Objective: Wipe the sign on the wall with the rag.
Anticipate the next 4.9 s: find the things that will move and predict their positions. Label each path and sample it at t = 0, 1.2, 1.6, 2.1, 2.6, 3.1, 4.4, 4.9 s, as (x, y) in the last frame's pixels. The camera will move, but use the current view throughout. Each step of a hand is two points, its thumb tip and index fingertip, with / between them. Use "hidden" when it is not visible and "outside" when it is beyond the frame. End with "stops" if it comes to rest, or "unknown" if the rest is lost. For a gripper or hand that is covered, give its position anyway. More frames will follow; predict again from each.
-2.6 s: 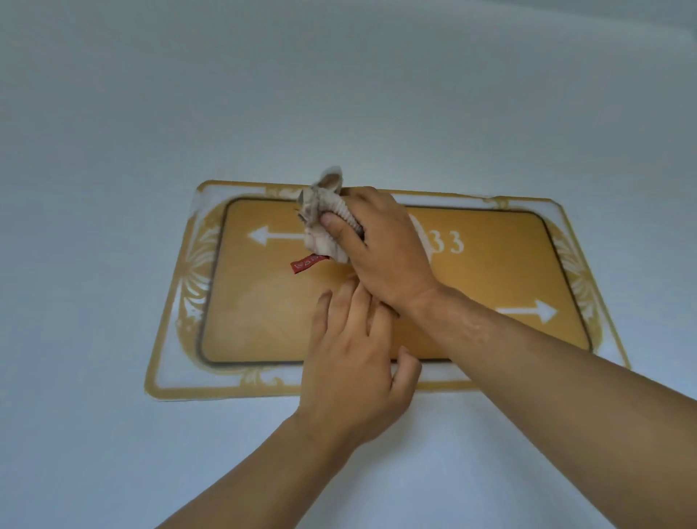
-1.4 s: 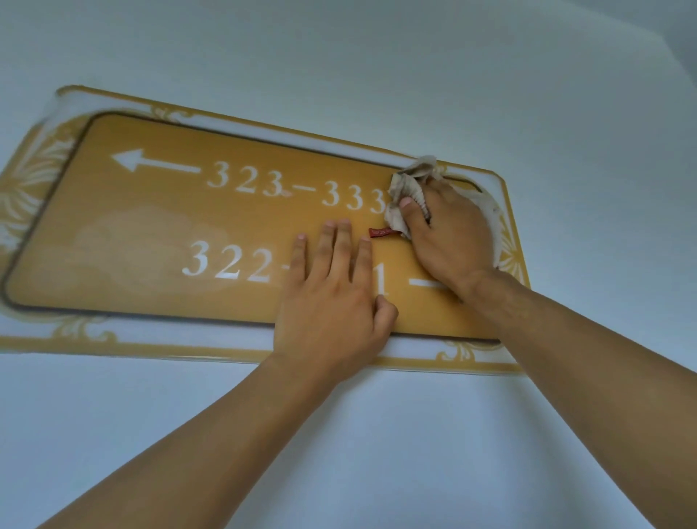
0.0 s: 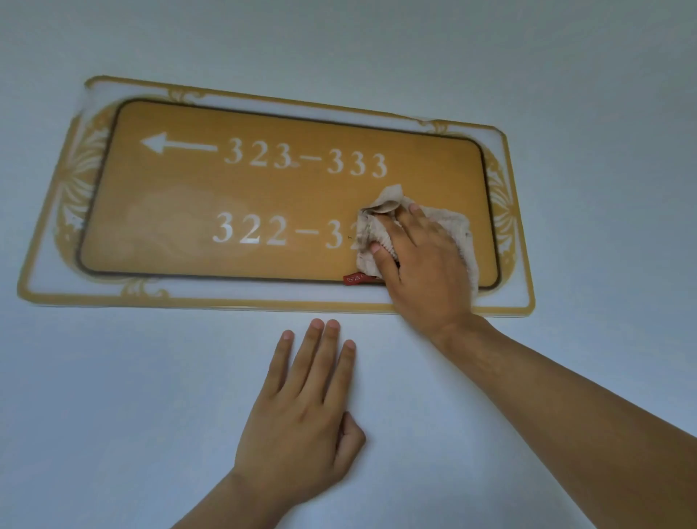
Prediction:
beige rag with red tag: (412, 240) (414, 300) (413, 239) (445, 193) (428, 166) (379, 182) (367, 228) (390, 168)
left hand: (342, 413)/(340, 345) (334, 413)/(343, 350) (336, 411)/(341, 350) (240, 275)/(235, 221) (105, 245)/(89, 188) (87, 235)/(76, 183) (95, 275)/(82, 225) (78, 270)/(49, 214)
right hand: (381, 242)/(386, 213) (393, 313)/(380, 276) (381, 241)/(378, 209) (424, 176)/(430, 167) (393, 149)/(412, 140) (341, 169)/(347, 148) (334, 223)/(339, 191) (352, 151)/(366, 134)

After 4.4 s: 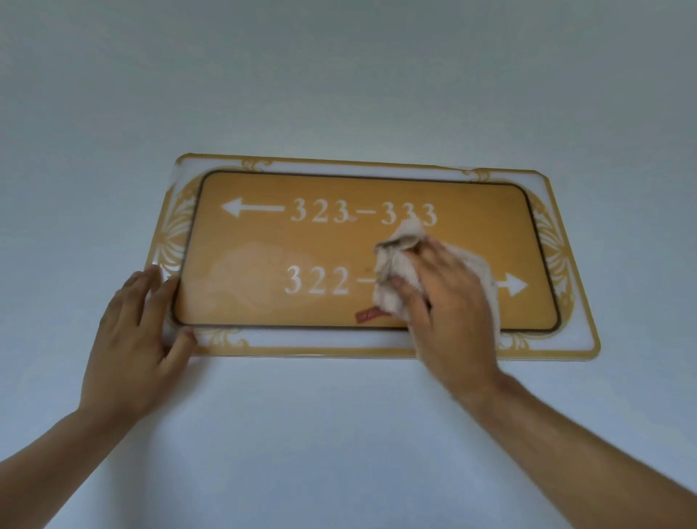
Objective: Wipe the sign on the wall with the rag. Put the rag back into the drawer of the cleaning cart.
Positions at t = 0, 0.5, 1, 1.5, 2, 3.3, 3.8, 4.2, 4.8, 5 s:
beige rag with red tag: (430, 278) (440, 217) (395, 229) (284, 261) (178, 318) (376, 454) (620, 452) outside hidden hidden
left hand: (188, 327)/(175, 282) (177, 324)/(152, 274) (188, 324)/(163, 277) (154, 325)/(132, 283) (109, 364)/(93, 315) (272, 497)/(265, 411) (549, 527)/(504, 428) outside unknown
right hand: (399, 275)/(401, 245) (404, 204)/(415, 187) (359, 216)/(363, 195) (239, 254)/(249, 227) (115, 328)/(131, 290) (356, 484)/(322, 450) (598, 480)/(552, 429) outside unknown

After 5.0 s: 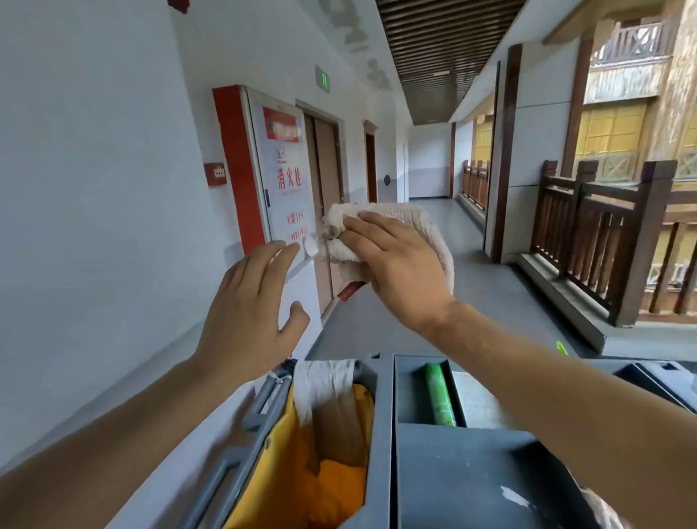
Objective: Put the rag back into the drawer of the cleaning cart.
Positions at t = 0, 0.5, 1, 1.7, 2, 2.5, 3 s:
beige rag with red tag: (389, 245) (486, 407) (476, 496) (480, 516) (485, 501) (494, 516) (495, 516)
left hand: (301, 301)/(292, 253) (440, 429)/(434, 393) (438, 455)/(427, 473) (472, 503)/(442, 488) (474, 497)/(462, 469) (469, 482)/(452, 457) outside/(490, 475)
right hand: (361, 264)/(348, 234) (462, 415)/(454, 396) (449, 514)/(440, 490) (498, 495)/(505, 485) (511, 482)/(521, 490) (517, 492)/(526, 490) (503, 515)/(495, 477)

